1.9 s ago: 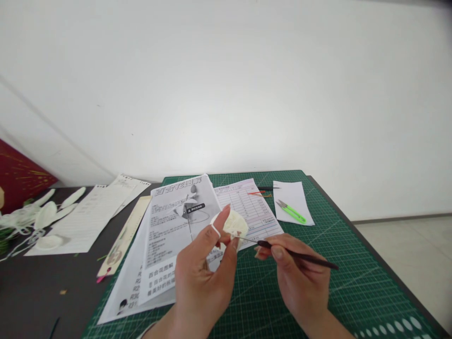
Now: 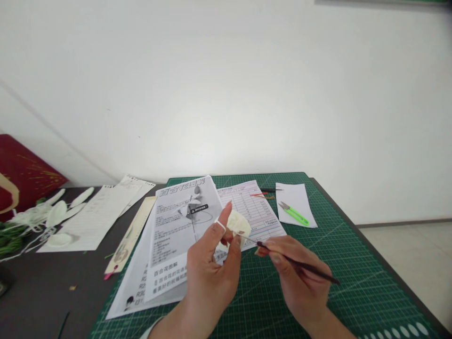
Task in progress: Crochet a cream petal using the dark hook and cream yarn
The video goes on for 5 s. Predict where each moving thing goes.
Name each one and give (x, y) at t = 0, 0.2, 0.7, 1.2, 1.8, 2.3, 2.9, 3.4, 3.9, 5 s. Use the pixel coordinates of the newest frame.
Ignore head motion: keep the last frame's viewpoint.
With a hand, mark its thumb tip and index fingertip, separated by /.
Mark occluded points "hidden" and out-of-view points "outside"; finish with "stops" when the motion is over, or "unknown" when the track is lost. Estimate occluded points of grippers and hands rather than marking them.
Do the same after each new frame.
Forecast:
dark crochet hook: (288, 258) (285, 289) (280, 234) (295, 269) (267, 270) (262, 266) (307, 285) (312, 262) (311, 260) (296, 244)
cream crocheted petal: (223, 248) (228, 249) (234, 244) (246, 250) (228, 246) (249, 257) (248, 246) (242, 272) (240, 285) (245, 278)
left hand: (236, 236)/(236, 245) (235, 237)/(242, 214) (240, 239)/(238, 207) (243, 237)/(234, 211) (243, 238)/(239, 221) (247, 239)/(231, 203) (246, 243)/(235, 202) (255, 259)/(250, 212) (253, 274)/(257, 223) (255, 269)/(259, 223)
right hand: (272, 256)/(268, 249) (267, 272)/(258, 265) (275, 231)/(269, 229) (274, 263)/(269, 257) (268, 287)/(254, 272) (269, 291)/(253, 279) (282, 271)/(276, 265) (297, 262)/(293, 257) (302, 263)/(296, 259) (294, 238)/(288, 243)

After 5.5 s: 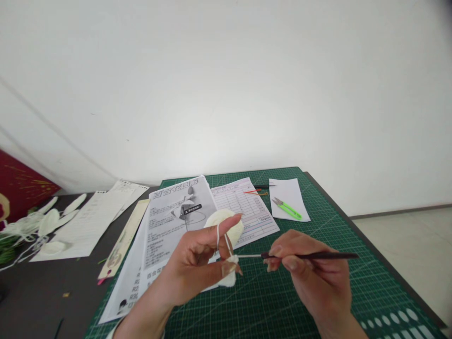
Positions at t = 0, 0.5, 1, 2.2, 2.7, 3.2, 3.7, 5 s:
dark crochet hook: (295, 256) (280, 286) (266, 280) (267, 265) (268, 279) (281, 274) (288, 273) (287, 255)
cream crocheted petal: (228, 276) (229, 259) (228, 251) (223, 258) (218, 277) (218, 270) (228, 269) (233, 253)
left hand: (235, 269)/(240, 222) (231, 250)/(227, 208) (225, 253)/(219, 215) (220, 245)/(205, 201) (218, 250)/(220, 201) (222, 249)/(210, 199) (225, 243)/(219, 201) (220, 252)/(210, 208)
right hand: (284, 259)/(279, 257) (272, 284)/(264, 278) (266, 288)/(255, 279) (258, 272)/(251, 269) (260, 285)/(244, 288) (269, 275)/(256, 266) (274, 277)/(260, 274) (275, 258)/(274, 252)

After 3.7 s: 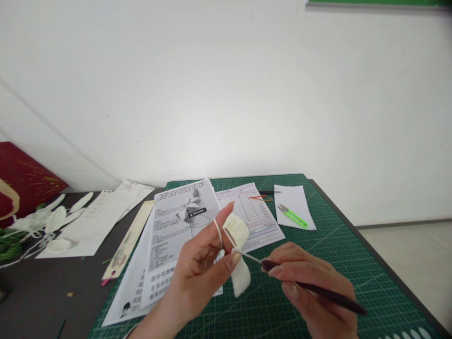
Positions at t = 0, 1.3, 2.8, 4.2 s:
dark crochet hook: (302, 282) (300, 264) (274, 250) (286, 267)
cream crocheted petal: (240, 275) (244, 259) (232, 286) (210, 251)
left hand: (237, 249)/(230, 206) (230, 258)/(222, 212) (227, 260)/(225, 205) (229, 241)/(232, 236)
right hand: (287, 286)/(274, 282) (286, 267)/(287, 260) (277, 252)/(275, 249) (271, 268)/(269, 264)

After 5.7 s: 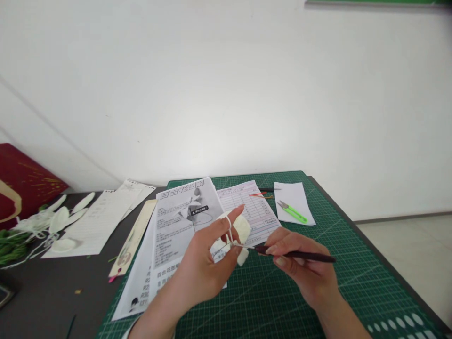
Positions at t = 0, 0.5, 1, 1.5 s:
dark crochet hook: (288, 253) (288, 252) (283, 246) (282, 244)
cream crocheted petal: (239, 253) (238, 257) (239, 262) (241, 265)
left hand: (240, 248)/(243, 249) (243, 250)/(237, 257) (244, 255)/(238, 258) (244, 256)/(237, 253)
right hand: (278, 260)/(274, 257) (273, 257)/(270, 252) (273, 251)/(267, 249) (271, 250)/(263, 254)

